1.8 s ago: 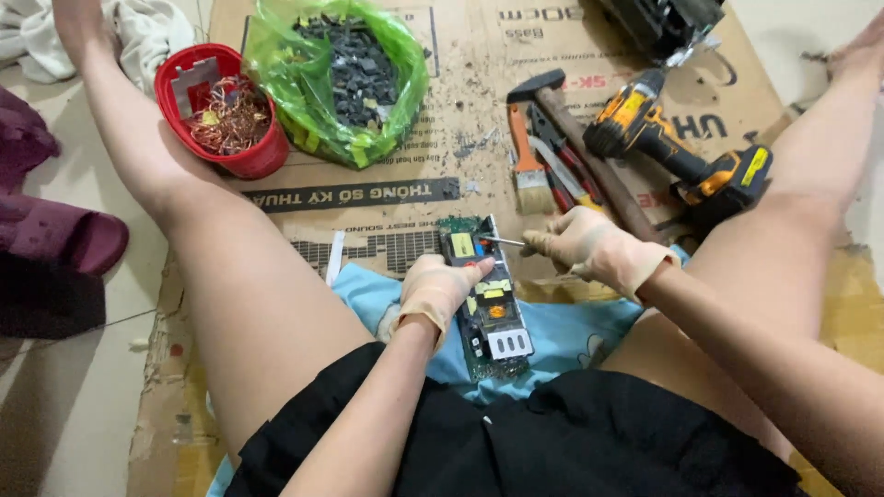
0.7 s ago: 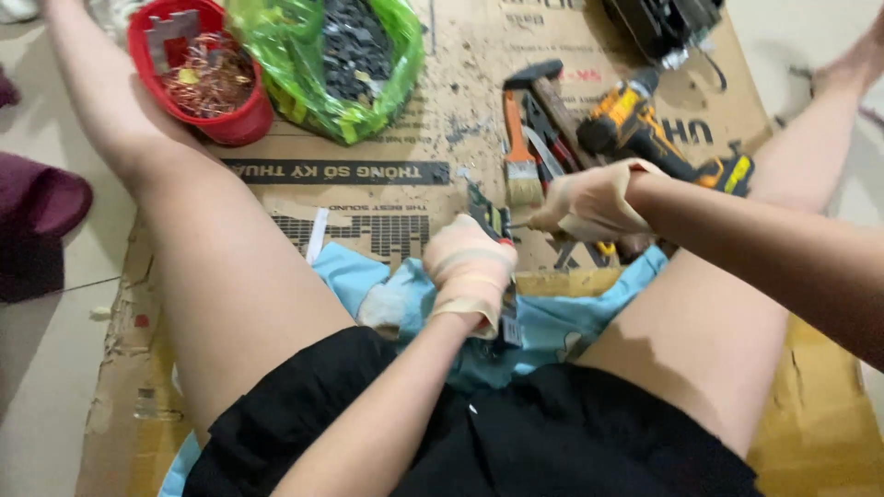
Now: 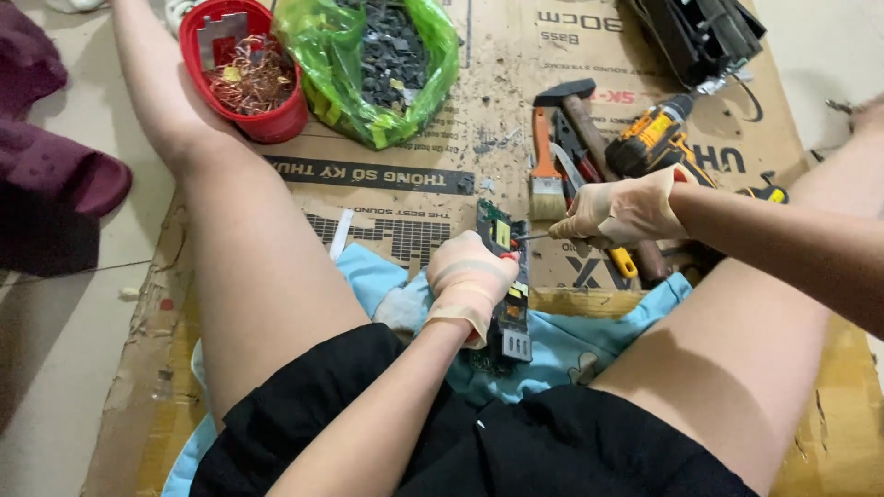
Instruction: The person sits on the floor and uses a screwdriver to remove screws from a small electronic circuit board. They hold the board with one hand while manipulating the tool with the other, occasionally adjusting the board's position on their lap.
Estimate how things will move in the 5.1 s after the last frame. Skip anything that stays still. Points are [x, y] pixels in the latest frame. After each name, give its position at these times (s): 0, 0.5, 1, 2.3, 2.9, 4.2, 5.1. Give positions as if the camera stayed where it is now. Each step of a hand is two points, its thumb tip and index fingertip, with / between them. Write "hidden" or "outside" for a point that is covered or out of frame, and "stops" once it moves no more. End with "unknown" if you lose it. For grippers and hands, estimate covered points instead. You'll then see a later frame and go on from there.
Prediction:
small screwdriver: [550, 233] [544, 249] [541, 255] [535, 248] [537, 258] [525, 246] hidden
right hand: [556, 234]/[574, 245] [535, 249]/[560, 272] [528, 253]/[555, 268] [532, 251]/[575, 265] [525, 262]/[552, 272] [506, 243]/[524, 259] [558, 286]/[562, 286]

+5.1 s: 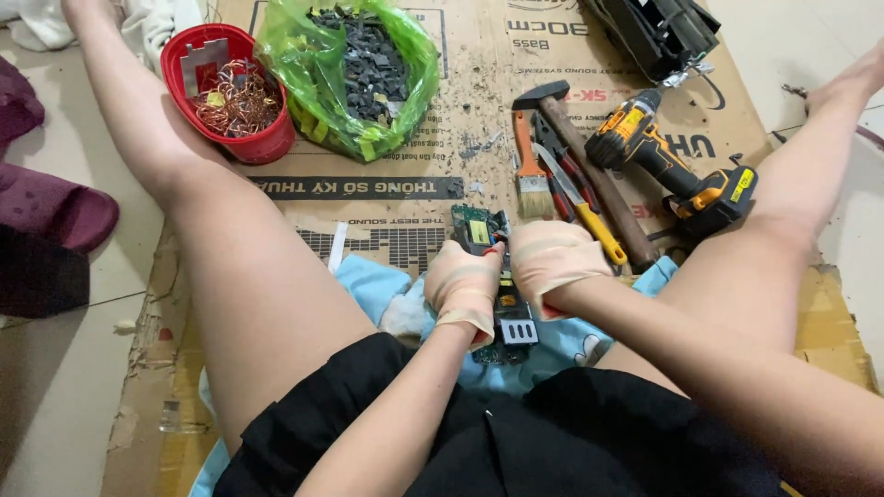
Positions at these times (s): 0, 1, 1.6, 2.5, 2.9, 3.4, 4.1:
green circuit board with metal heatsink: [497, 284] [498, 289] [488, 288] [470, 287] [471, 286] [472, 286] [486, 285]
small screwdriver: hidden hidden [541, 203] [589, 216] [588, 215] [590, 215] [574, 226]
left hand: [496, 241]/[468, 259] [493, 246]/[466, 266] [495, 247]/[462, 266] [463, 217]/[465, 211] [461, 218]/[461, 206] [456, 218]/[464, 209] [428, 193]/[439, 193]
right hand: [542, 278]/[546, 277] [527, 263]/[544, 267] [508, 205]/[526, 220] [548, 231]/[550, 244] [544, 229]/[547, 243] [544, 231]/[545, 244] [536, 237]/[541, 246]

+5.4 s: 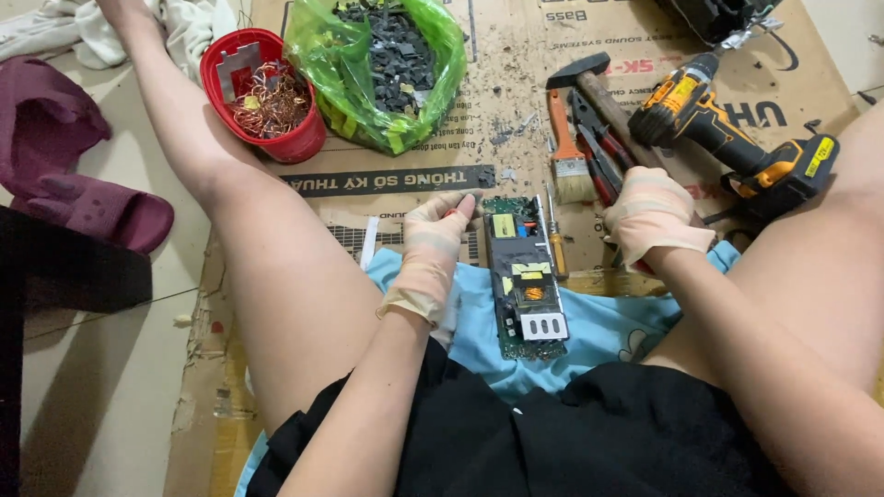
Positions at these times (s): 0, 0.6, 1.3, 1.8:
knife with yellow handle: [630, 168] [552, 184] [508, 218] [507, 217]
small green electronic component: [470, 203] [496, 199] [502, 205] [501, 204]
left hand: [472, 200]/[473, 193] [494, 202]/[494, 199] [504, 216]/[506, 217] [509, 216]/[504, 223]
right hand: [608, 193]/[616, 194] [552, 199]/[546, 188] [511, 229]/[512, 198] [516, 233]/[516, 201]

